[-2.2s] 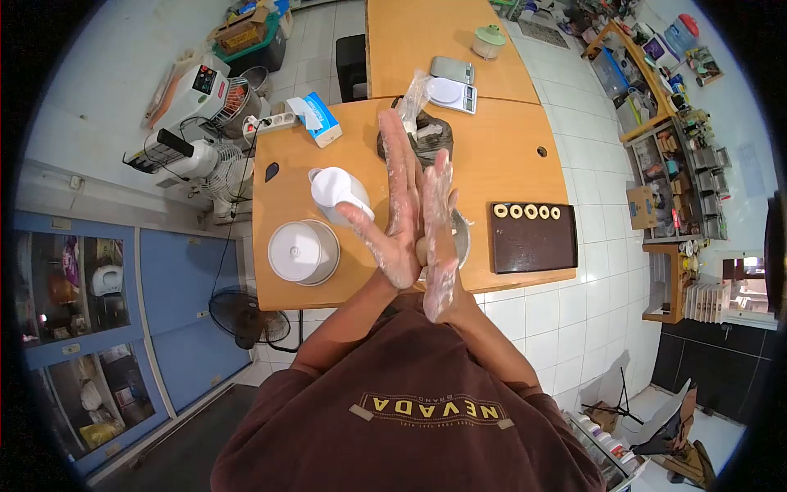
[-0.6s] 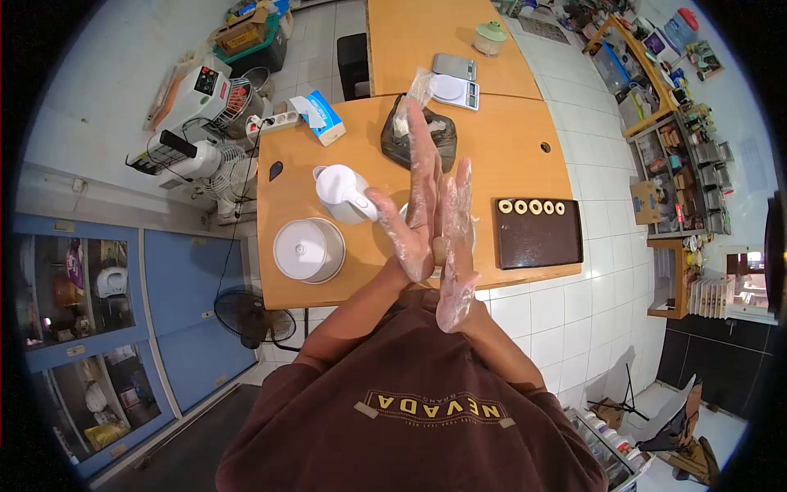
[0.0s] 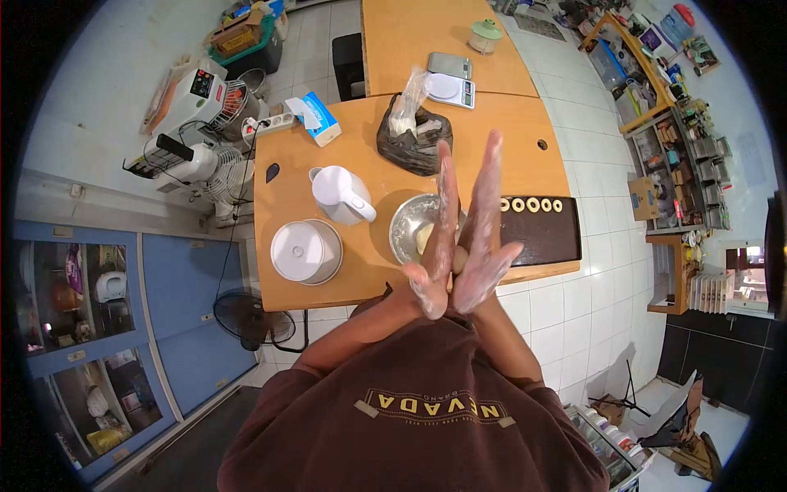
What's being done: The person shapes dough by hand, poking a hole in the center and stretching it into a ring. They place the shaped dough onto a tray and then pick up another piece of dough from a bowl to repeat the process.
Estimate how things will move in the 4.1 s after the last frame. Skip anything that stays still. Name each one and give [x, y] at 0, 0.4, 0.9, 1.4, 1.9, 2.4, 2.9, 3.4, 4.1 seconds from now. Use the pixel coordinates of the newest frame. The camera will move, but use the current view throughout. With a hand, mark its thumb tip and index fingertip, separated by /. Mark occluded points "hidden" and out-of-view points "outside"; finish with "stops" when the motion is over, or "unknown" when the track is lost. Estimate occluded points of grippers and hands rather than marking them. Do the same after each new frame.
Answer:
small piece of dough: [459, 260] [458, 255] [471, 251] [474, 250] [461, 244] [453, 232] [445, 236] [436, 242] [426, 242]
left hand: [395, 282]/[440, 152] [400, 260]/[435, 138] [396, 294]/[450, 145] [374, 289]/[447, 150] [416, 176]/[492, 160] [404, 174]/[460, 153] [404, 177]/[464, 160] [401, 178]/[462, 157] [351, 189]/[446, 150]
right hand: [500, 272]/[485, 150] [520, 285]/[492, 159] [501, 267]/[485, 149] [471, 247]/[499, 151] [512, 229]/[495, 139] [458, 255]/[462, 225] [450, 252]/[453, 227] [451, 242]/[493, 191] [422, 244]/[451, 202]

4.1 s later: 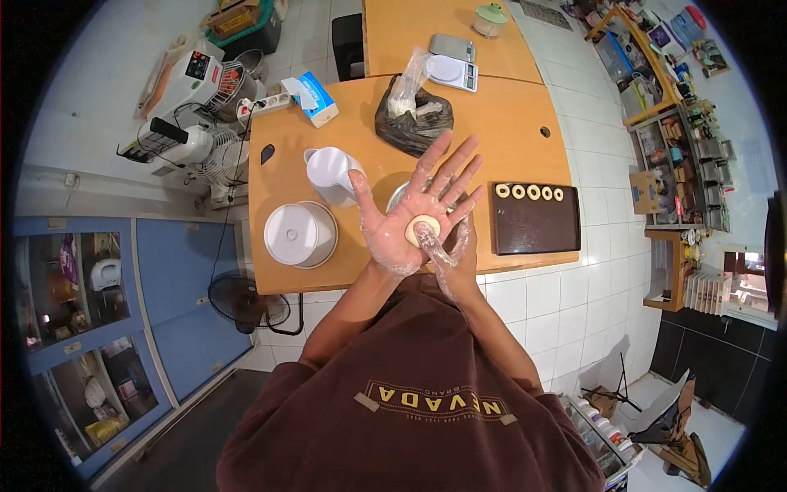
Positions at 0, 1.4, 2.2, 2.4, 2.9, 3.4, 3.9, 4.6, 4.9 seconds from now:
small piece of dough: [422, 230] [418, 225] [425, 214] [427, 216] [422, 218] [422, 222] [416, 223] [410, 226] [406, 221]
left hand: [343, 174]/[445, 133] [345, 170]/[434, 131] [349, 160]/[431, 122] unknown
right hand: [418, 232]/[449, 188] [420, 218]/[462, 176] [412, 219]/[475, 164] [405, 220]/[467, 163] [422, 213]/[476, 165] [434, 208]/[487, 163] [438, 230]/[440, 209] [427, 239]/[430, 220] [422, 244]/[419, 223]

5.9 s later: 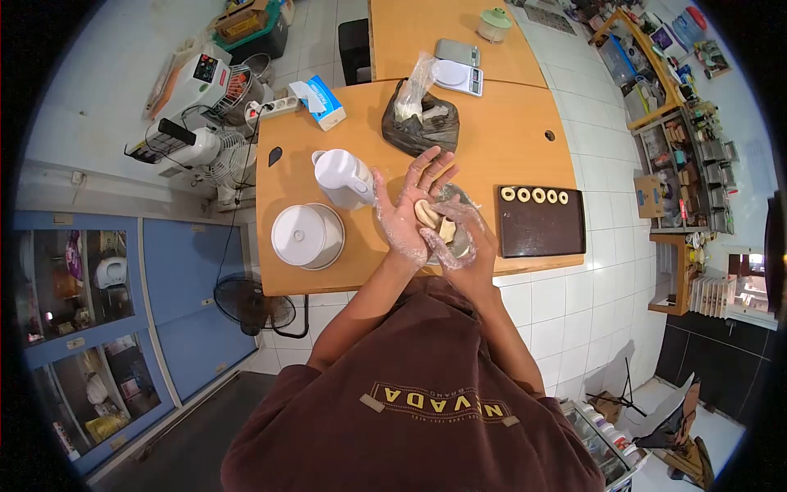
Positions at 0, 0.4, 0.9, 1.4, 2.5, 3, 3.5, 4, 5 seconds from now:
small piece of dough: [425, 214] [433, 214] [448, 206] [446, 209] [449, 227] [447, 223] [448, 220] [442, 214] [446, 220]
left hand: [369, 170]/[438, 151] [384, 174]/[445, 156] [447, 217]/[448, 195] [447, 222]/[447, 200] [441, 229]/[445, 211] [444, 221]/[448, 205] [446, 216]/[450, 200] [438, 209]/[445, 196] [444, 213]/[451, 202]
right hand: [430, 232]/[440, 208] [444, 225]/[451, 210] [459, 219]/[468, 203] [463, 216]/[472, 203] [462, 225]/[461, 213] [462, 228]/[460, 211] [463, 223]/[461, 209] [456, 224]/[460, 208] [465, 227]/[463, 208]

